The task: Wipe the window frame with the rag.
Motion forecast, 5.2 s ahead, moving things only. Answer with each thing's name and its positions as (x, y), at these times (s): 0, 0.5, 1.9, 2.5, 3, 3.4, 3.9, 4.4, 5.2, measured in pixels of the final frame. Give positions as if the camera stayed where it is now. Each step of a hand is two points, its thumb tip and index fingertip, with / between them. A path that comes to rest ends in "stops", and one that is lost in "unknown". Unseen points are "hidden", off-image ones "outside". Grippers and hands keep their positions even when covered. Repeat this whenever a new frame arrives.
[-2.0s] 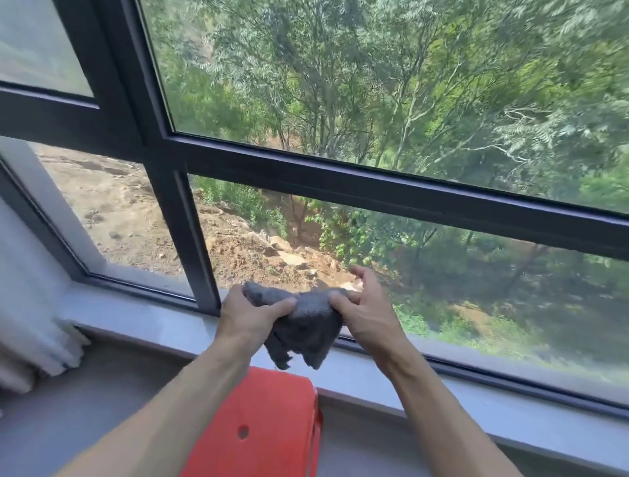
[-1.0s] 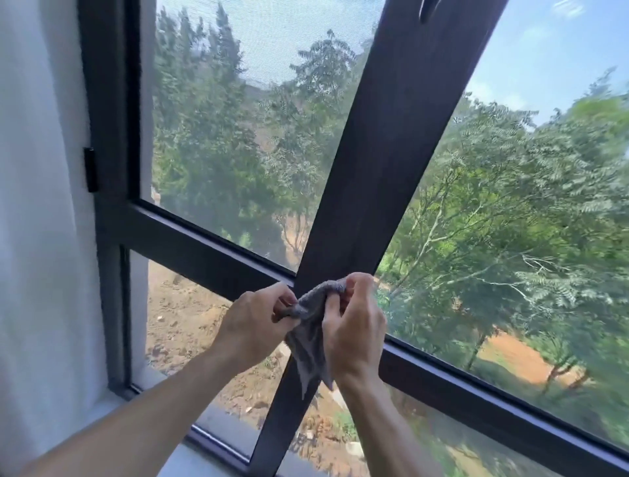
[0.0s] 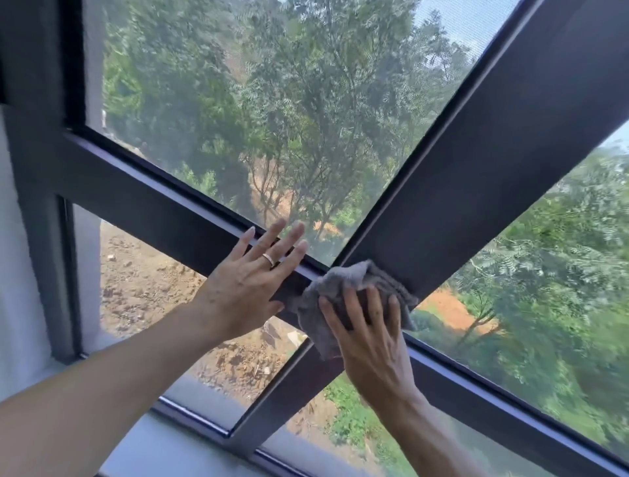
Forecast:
dark gray rag: (352, 305) (346, 303) (404, 220) (485, 121) (534, 43) (546, 24) outside outside outside
left hand: (279, 309)/(297, 240) (283, 298)/(304, 234) (329, 192)/(386, 97) (388, 110)/outside (448, 11)/outside outside outside outside outside
right hand: (352, 335)/(329, 291) (348, 336)/(326, 295) (372, 223)/(385, 195) (451, 112)/(540, 48) (521, 26)/outside (533, 9)/outside outside outside outside

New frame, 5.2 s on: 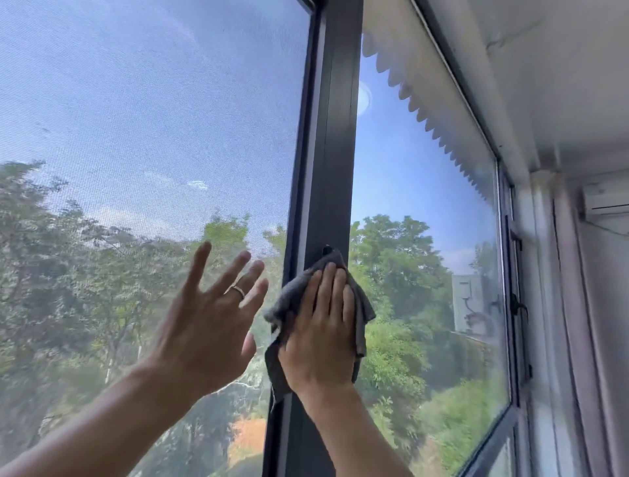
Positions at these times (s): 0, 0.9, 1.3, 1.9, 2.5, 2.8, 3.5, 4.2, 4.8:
dark gray rag: (318, 315) (339, 339) (323, 311) (310, 255) (311, 215) (312, 196) (314, 174) (320, 126) (322, 82)
left hand: (249, 340)/(251, 282) (260, 325)/(263, 270) (262, 318)/(260, 273) (273, 247)/(276, 192) (277, 190)/(285, 137) (286, 163)/(295, 114) (275, 122)/(278, 72) (287, 107)/(294, 56) (293, 67)/(297, 23)
right hand: (290, 309)/(322, 272) (336, 339)/(357, 314) (302, 284)/(331, 259) (301, 236)/(333, 216) (301, 192)/(328, 160) (302, 171)/(334, 143) (308, 145)/(340, 122) (311, 99)/(343, 79) (315, 60)/(344, 42)

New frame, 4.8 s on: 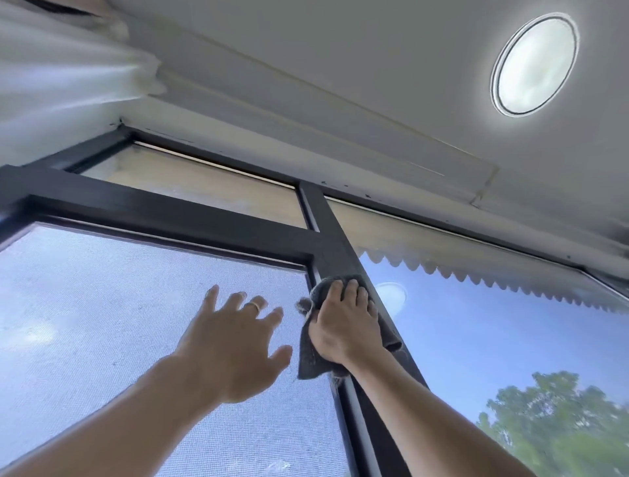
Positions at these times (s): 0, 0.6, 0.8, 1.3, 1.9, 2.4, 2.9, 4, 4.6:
dark gray rag: (340, 325) (337, 304) (330, 283) (327, 267) (311, 269) (252, 255) (273, 269) (174, 242) (100, 229)
left hand: (294, 338)/(285, 292) (283, 329)/(276, 281) (275, 308)/(259, 267) (251, 303)/(243, 263) (213, 305)/(209, 262) (176, 297)/(184, 258) (119, 300)/(137, 258) (22, 307)/(56, 246) outside
right hand: (321, 309)/(343, 277) (312, 284)/(336, 262) (305, 265)/(322, 244) (295, 255)/(319, 239) (291, 249)/(317, 235) (229, 239)/(240, 216) (253, 245)/(277, 229) (144, 220)/(171, 201) (60, 208)/(96, 182)

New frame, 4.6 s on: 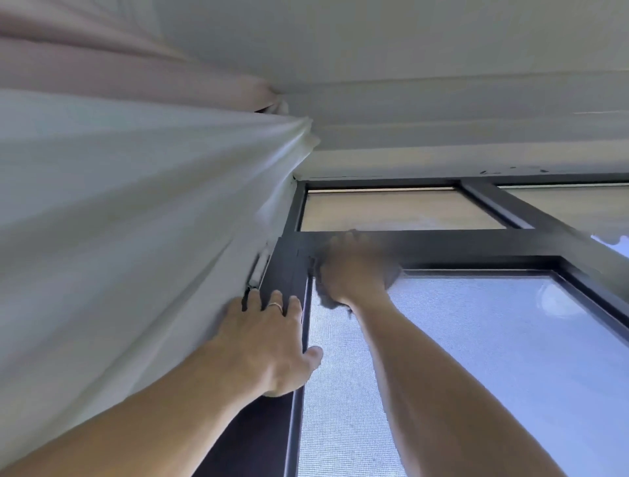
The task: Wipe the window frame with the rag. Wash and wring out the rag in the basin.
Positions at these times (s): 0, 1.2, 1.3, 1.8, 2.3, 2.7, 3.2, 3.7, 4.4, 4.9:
dark gray rag: (354, 271) (382, 274) (399, 284) outside hidden hidden hidden hidden hidden hidden
left hand: (321, 341)/(298, 284) (308, 362)/(290, 293) (309, 364)/(289, 292) outside unknown
right hand: (328, 261)/(338, 234) (353, 253)/(353, 237) (368, 259)/(362, 240) outside unknown

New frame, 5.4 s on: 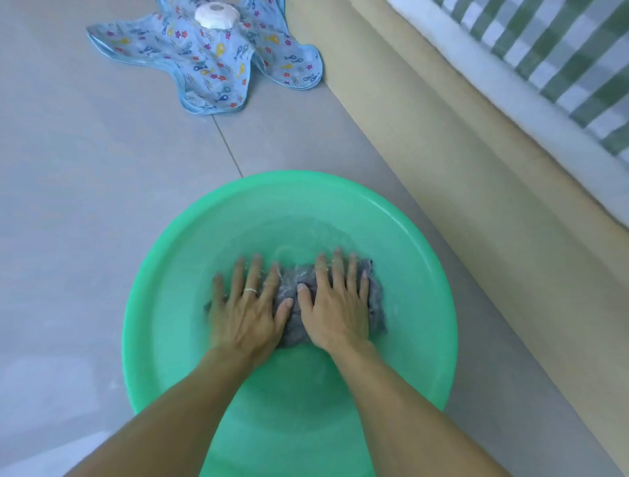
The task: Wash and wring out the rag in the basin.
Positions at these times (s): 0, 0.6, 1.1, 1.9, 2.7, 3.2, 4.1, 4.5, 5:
dark gray rag: (297, 303) (296, 303) (273, 289) (288, 275) (285, 249) (280, 282) (298, 271) (296, 287) (293, 285)
left hand: (287, 299)/(267, 270) (295, 265)/(292, 294) (265, 259)/(275, 286) (310, 313)/(282, 270) (293, 275)/(271, 256) (291, 316)/(294, 300) (292, 318)/(294, 299) (288, 284)/(286, 277) (284, 272)/(282, 272)
right hand: (301, 284)/(323, 253) (311, 228)/(319, 261) (274, 228)/(273, 264) (291, 259)/(282, 239) (290, 256)/(295, 267) (311, 295)/(281, 234) (312, 296)/(282, 243) (307, 277)/(301, 264) (305, 296)/(308, 294)

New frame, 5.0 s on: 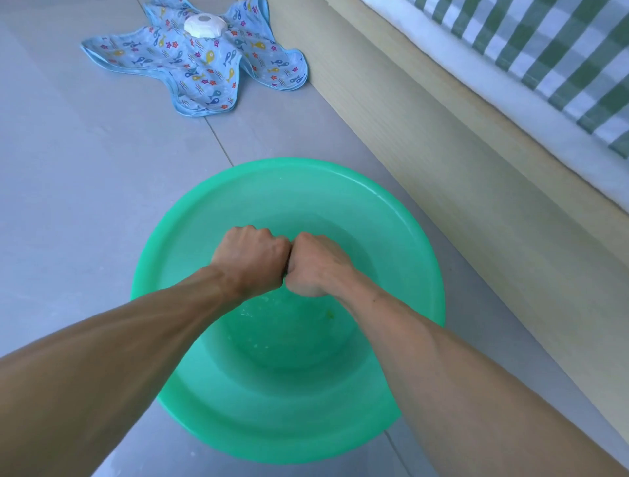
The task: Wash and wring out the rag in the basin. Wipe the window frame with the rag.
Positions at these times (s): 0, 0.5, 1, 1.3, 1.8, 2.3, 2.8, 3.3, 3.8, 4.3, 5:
dark gray rag: (288, 264) (282, 245) (297, 233) (273, 87) hidden hidden hidden hidden hidden hidden hidden
left hand: (279, 252)/(277, 253) (271, 239)/(269, 233) (291, 251)/(292, 216) (250, 128)/(243, 94) unknown
right hand: (300, 273)/(302, 270) (294, 253)/(287, 241) (298, 253)/(299, 225) (257, 71)/(255, 48) unknown

